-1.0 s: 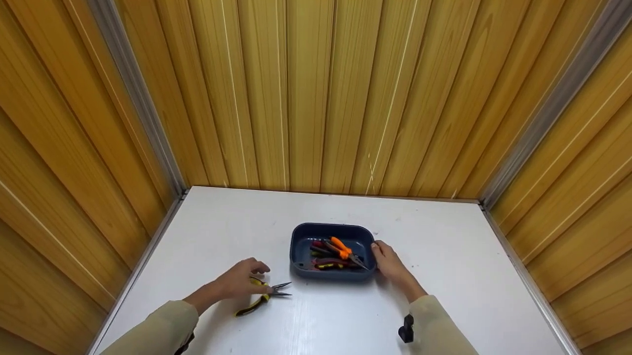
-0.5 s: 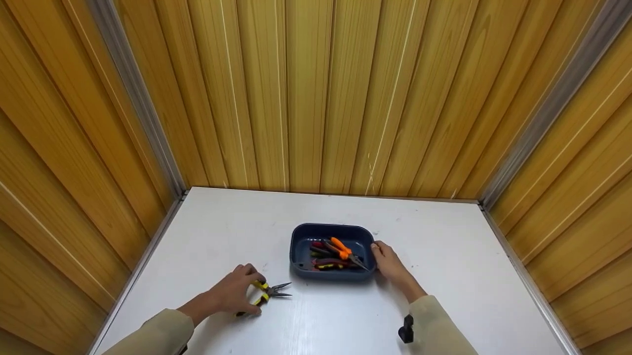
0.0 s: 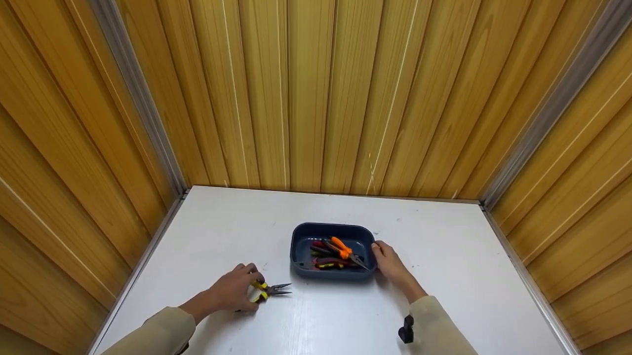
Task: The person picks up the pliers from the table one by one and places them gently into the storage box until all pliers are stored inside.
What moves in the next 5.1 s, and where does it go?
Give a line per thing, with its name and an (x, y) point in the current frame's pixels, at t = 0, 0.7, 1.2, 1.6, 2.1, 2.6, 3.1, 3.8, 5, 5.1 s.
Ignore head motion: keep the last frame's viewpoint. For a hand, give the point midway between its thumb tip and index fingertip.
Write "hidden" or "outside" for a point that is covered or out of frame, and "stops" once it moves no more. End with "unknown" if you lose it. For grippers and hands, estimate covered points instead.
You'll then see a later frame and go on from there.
yellow and black needle-nose pliers: (266, 292) (264, 290) (267, 284) (273, 274) (280, 264) (287, 260) (294, 251) (314, 236) (326, 238) (327, 239)
left hand: (267, 299) (264, 297) (268, 291) (273, 281) (279, 271) (287, 266) (295, 255) (316, 240) (327, 243) (328, 244)

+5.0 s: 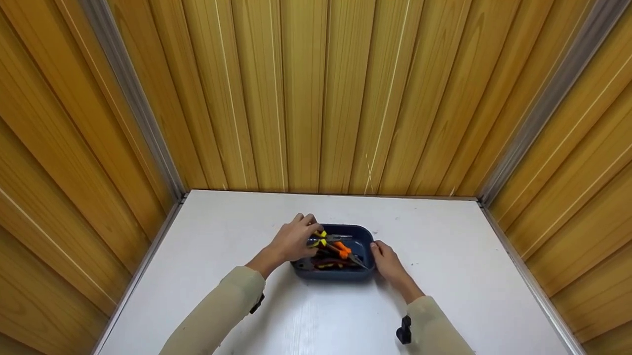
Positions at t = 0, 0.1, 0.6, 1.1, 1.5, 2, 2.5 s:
yellow and black needle-nose pliers: (325, 239) (326, 240) (329, 250) (329, 255) stops
left hand: (326, 243) (327, 244) (331, 254) (331, 258) (331, 262) (331, 259) (325, 255)

